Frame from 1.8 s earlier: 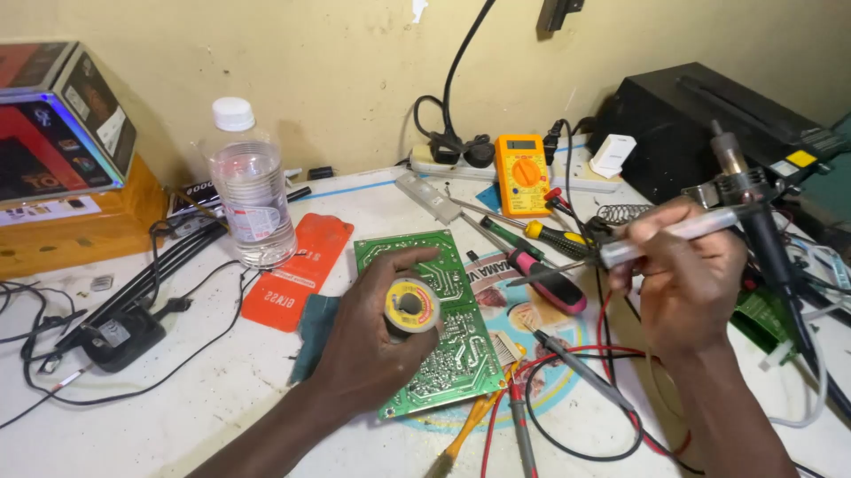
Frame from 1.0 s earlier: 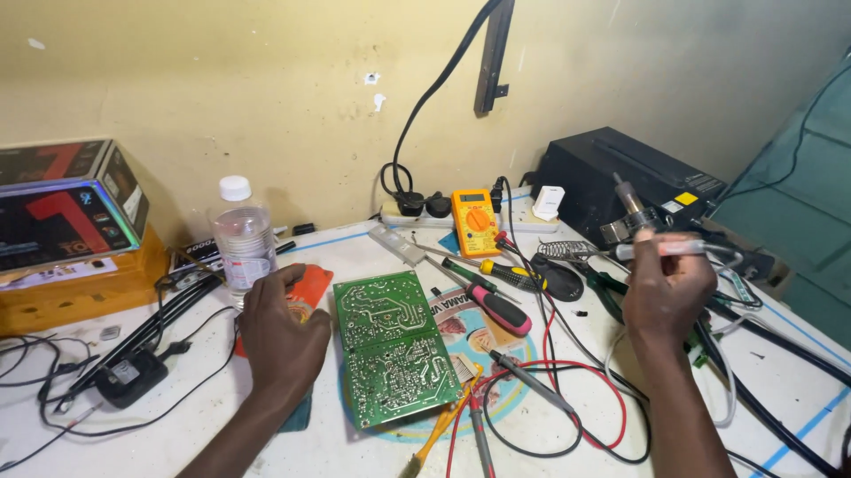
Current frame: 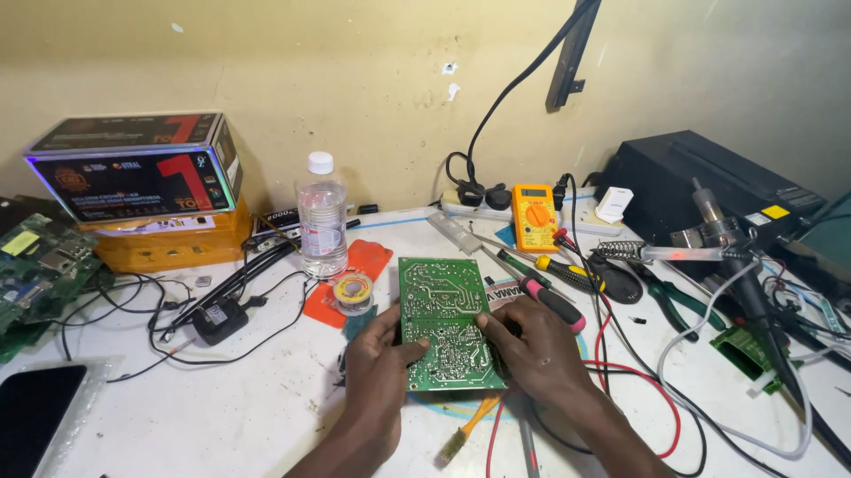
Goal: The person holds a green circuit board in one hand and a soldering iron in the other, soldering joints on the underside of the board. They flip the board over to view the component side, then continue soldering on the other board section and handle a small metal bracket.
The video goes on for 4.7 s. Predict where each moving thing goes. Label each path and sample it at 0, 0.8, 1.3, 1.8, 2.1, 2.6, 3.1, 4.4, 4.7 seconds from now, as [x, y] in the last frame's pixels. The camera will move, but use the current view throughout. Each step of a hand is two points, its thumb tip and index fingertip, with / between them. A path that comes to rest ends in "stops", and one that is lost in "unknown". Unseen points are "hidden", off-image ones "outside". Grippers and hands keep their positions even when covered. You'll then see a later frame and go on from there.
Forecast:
green circuit board: [448, 324] [445, 290] [458, 303] [463, 302] [462, 303] [466, 306] [462, 300] [432, 297] [425, 290]
clear-handled soldering iron: [661, 252] [661, 252] [661, 252] [661, 252] [661, 252] [661, 252] [661, 252] [734, 262] [682, 268]
left hand: [426, 344]/[411, 301] [380, 294]/[404, 268] [400, 311]/[434, 289] [404, 317]/[383, 330] [402, 315]/[383, 330] [408, 320]/[437, 292] [406, 308]/[437, 280] [435, 360]/[412, 271] [431, 350]/[410, 268]
right hand: [481, 316]/[497, 343] [503, 316]/[499, 277] [522, 315]/[518, 282] [525, 313]/[523, 280] [525, 317]/[522, 279] [527, 316]/[527, 282] [524, 313]/[520, 280] [750, 270]/[744, 270] [713, 285]/[704, 272]

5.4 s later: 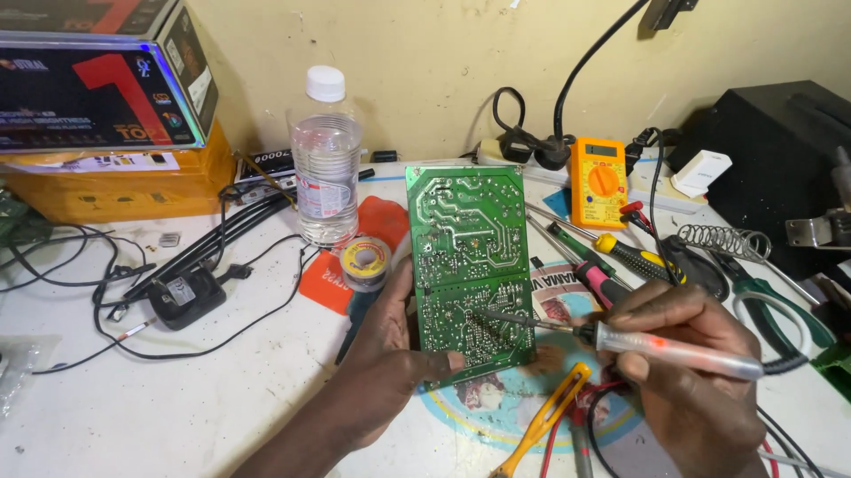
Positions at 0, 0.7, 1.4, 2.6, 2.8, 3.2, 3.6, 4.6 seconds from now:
clear-handled soldering iron: [632, 343] [613, 339] stops
right hand: [635, 364]/[624, 331] [622, 351]/[610, 323] [619, 360]/[606, 329] [620, 361]/[606, 329] [623, 360]/[608, 329] [619, 361]/[603, 330] [619, 360]/[604, 328] [621, 353]/[607, 325]

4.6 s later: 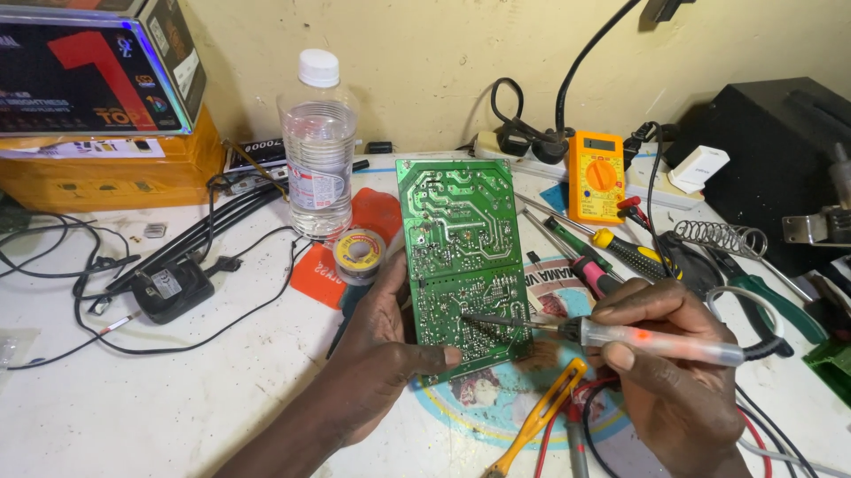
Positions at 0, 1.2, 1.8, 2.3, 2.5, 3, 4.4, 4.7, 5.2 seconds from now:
green circuit board: [464, 271] [474, 269] [475, 269] [457, 259] [457, 260] [456, 258] [455, 255] [467, 259] [488, 272]
clear-handled soldering iron: [616, 336] [640, 320] [700, 301] [617, 316] [615, 314] [615, 315] [689, 309] [728, 285] [660, 355]
left hand: [466, 357]/[437, 226] [467, 361]/[457, 243] [475, 355]/[457, 244] [465, 337]/[446, 239] [465, 337]/[445, 237] [465, 335]/[445, 237] [452, 338]/[434, 247] [455, 346]/[451, 250] [462, 362]/[475, 260]
right hand: [623, 347]/[609, 319] [658, 325]/[640, 307] [710, 293]/[705, 297] [627, 299]/[647, 310] [623, 300]/[643, 310] [623, 299]/[644, 307] [704, 291]/[723, 312] [723, 270]/[708, 281] [657, 369]/[648, 338]

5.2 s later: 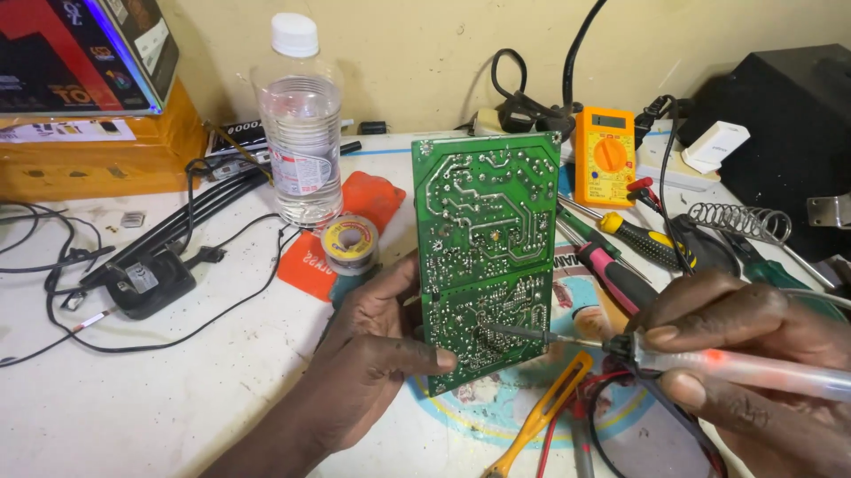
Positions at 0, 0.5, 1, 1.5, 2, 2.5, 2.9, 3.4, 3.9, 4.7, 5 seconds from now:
clear-handled soldering iron: [678, 358] [662, 353] [660, 353] [660, 353] [671, 349] [676, 352] [663, 345] [657, 346] stops
left hand: [457, 366]/[472, 252] [454, 371]/[476, 255] [455, 371]/[478, 253] [455, 367]/[472, 247] [448, 363]/[464, 249] [449, 365]/[462, 247] [450, 363]/[460, 242] [452, 360]/[459, 239] [450, 361]/[460, 239] [452, 363]/[464, 245] [454, 361]/[461, 245]
right hand: [674, 374]/[664, 339] [657, 370]/[643, 334] [653, 367]/[642, 335] [646, 365]/[634, 334] [665, 366]/[656, 329] [669, 366]/[660, 328] [657, 360]/[651, 322] [648, 359]/[643, 322] [648, 361]/[642, 322] [651, 365]/[646, 327] [650, 355]/[640, 319]

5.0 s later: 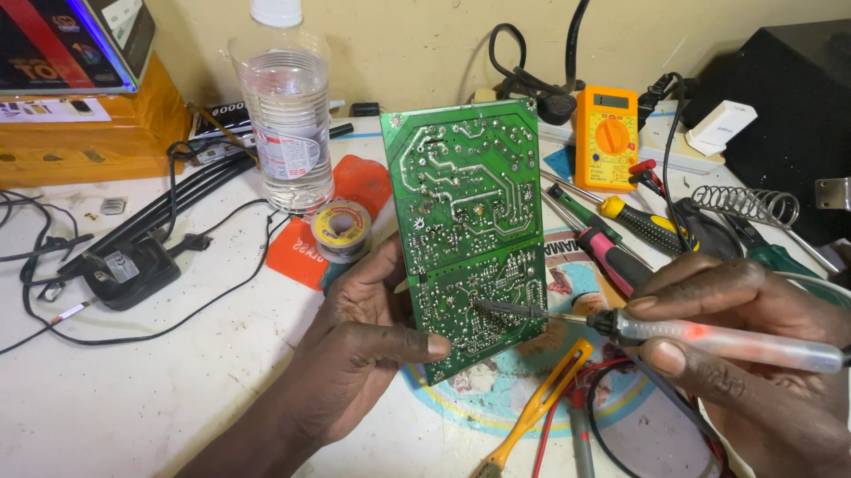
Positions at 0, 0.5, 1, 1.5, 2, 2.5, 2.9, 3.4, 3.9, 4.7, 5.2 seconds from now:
clear-handled soldering iron: [661, 331] [650, 319] [651, 313] [742, 281] [664, 309] [653, 309] stops
right hand: [654, 343]/[644, 306] [640, 317]/[639, 293] [653, 310]/[644, 290] [753, 267]/[747, 269] [687, 316]/[664, 282] [671, 309]/[652, 280] [668, 307]/[655, 278] stops

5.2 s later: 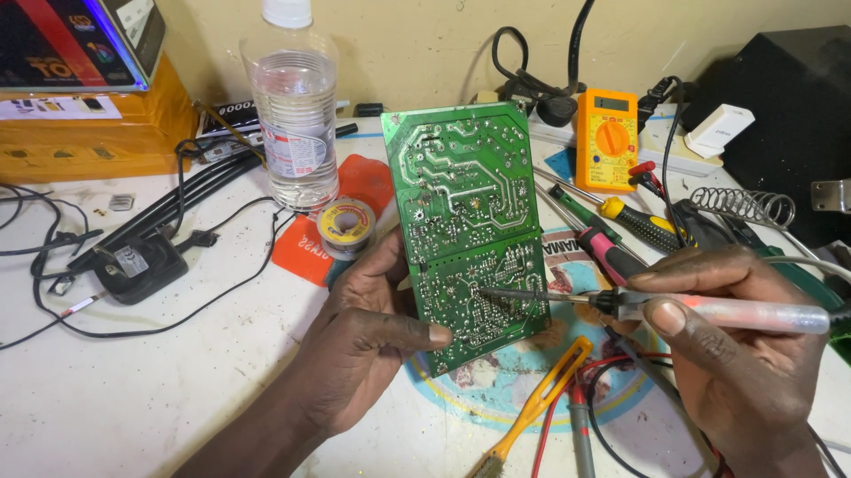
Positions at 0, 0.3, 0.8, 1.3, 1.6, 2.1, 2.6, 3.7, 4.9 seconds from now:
clear-handled soldering iron: [656, 308] [686, 298] [702, 298] [716, 293] [701, 295] stops
right hand: [662, 303]/[653, 278] [698, 298]/[681, 268] [725, 297]/[705, 271] [750, 307]/[709, 272] [729, 302]/[693, 270] [728, 302]/[694, 271] [708, 298]/[687, 271] [713, 294]/[690, 268] [718, 298]/[695, 269]

